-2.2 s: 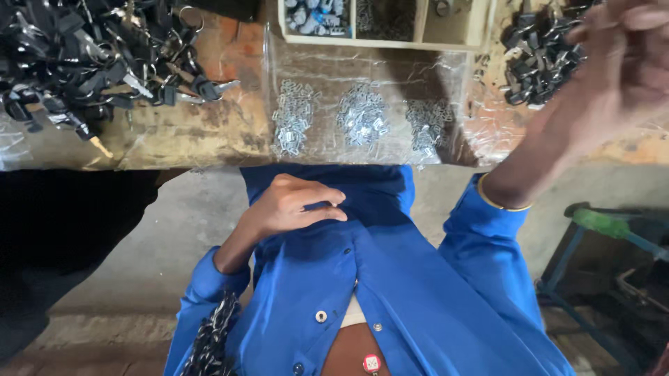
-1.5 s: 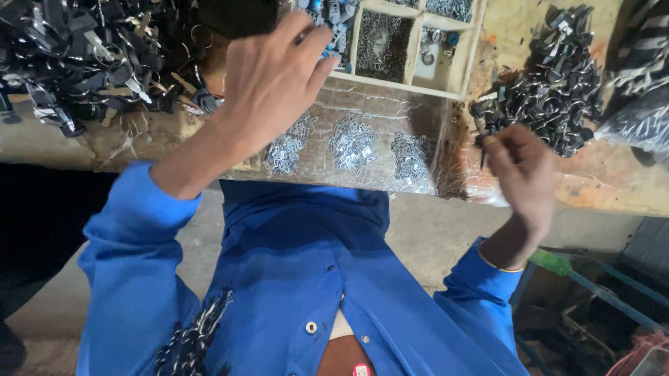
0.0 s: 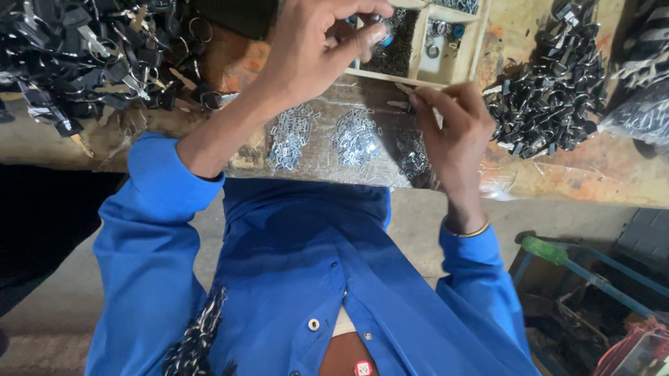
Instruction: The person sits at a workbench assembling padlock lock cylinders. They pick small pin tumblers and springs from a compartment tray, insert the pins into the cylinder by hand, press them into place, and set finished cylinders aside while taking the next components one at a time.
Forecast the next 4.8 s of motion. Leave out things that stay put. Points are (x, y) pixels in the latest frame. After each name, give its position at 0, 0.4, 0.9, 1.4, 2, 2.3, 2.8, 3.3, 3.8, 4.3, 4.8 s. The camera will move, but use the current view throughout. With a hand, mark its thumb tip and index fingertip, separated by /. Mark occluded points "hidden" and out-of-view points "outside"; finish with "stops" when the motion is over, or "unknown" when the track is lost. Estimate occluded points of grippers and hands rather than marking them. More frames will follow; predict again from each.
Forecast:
metal lock cylinder with blue end: (380, 34) (377, 8) (383, 18) (382, 21) (375, 29) (373, 31) (376, 38) (384, 27) (384, 26) (380, 33) (377, 41)
left hand: (373, 35)/(380, 14) (368, 19)/outside (374, 35)/(379, 5) (372, 38)/(377, 11) (372, 40)/(374, 19) (372, 41)/(373, 20) (375, 44)/(375, 27) (378, 42)/(377, 19) (375, 41)/(376, 20) (377, 46)/(373, 26) (377, 51)/(373, 31)
right hand: (413, 95)/(419, 85) (380, 46)/(386, 38) (406, 44)/(410, 30) (408, 27)/(410, 15) (393, 30)/(390, 22) (389, 32)/(391, 23) (383, 34)/(384, 30) (396, 39)/(398, 15) (413, 28)/(415, 17) (393, 37)/(399, 26) (382, 42)/(383, 31)

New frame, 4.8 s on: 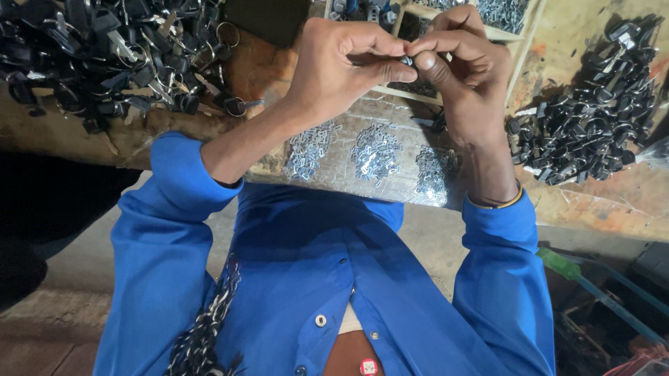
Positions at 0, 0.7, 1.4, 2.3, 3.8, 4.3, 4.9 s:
metal lock cylinder with blue end: (408, 60) (415, 58) stops
right hand: (413, 60)/(414, 49) (429, 43)/(436, 42) (421, 57)/(420, 48) (433, 62)/(434, 50) (431, 66)/(436, 55) (441, 56)/(437, 43) (436, 48)/(446, 43)

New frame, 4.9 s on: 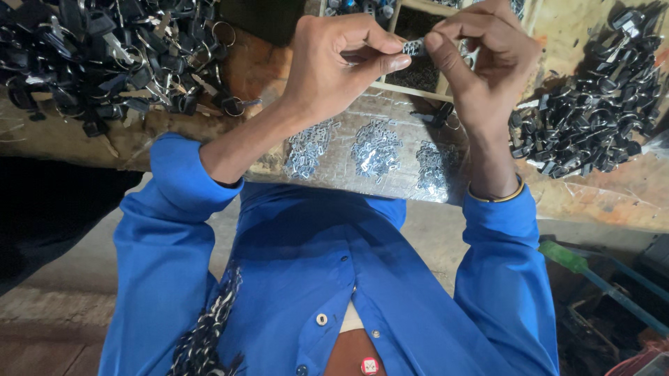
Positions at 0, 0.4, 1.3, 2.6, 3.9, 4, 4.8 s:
metal lock cylinder with blue end: (412, 47) (413, 50) (415, 45) (337, 179) (331, 177) (336, 181) (358, 189)
left hand: (404, 57)/(397, 48) (404, 58)/(398, 49) (403, 54)/(396, 45) (331, 191)/(327, 174) (324, 189)/(321, 172) (330, 192)/(328, 177) (349, 202)/(350, 193)
right hand: (434, 40)/(445, 35) (425, 40)/(426, 35) (448, 74)/(447, 58) (378, 192)/(380, 190) (355, 201)/(352, 195) (359, 200)/(362, 197) (364, 200)/(370, 197)

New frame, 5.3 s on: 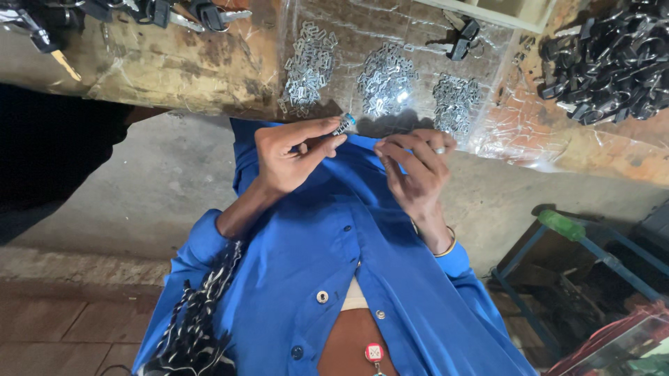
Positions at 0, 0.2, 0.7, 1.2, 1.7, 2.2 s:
metal lock cylinder with blue end: (344, 124) (345, 123) (347, 124) (300, 118) (329, 125) (332, 127)
left hand: (337, 141)/(334, 121) (339, 140)/(337, 119) (335, 139)/(337, 125) (293, 136)/(289, 117) (322, 140)/(318, 119) (318, 140)/(320, 127)
right hand: (374, 146)/(379, 144) (368, 141)/(371, 135) (354, 138)/(366, 128) (335, 137)/(330, 115) (349, 129)/(353, 127) (335, 141)/(340, 134)

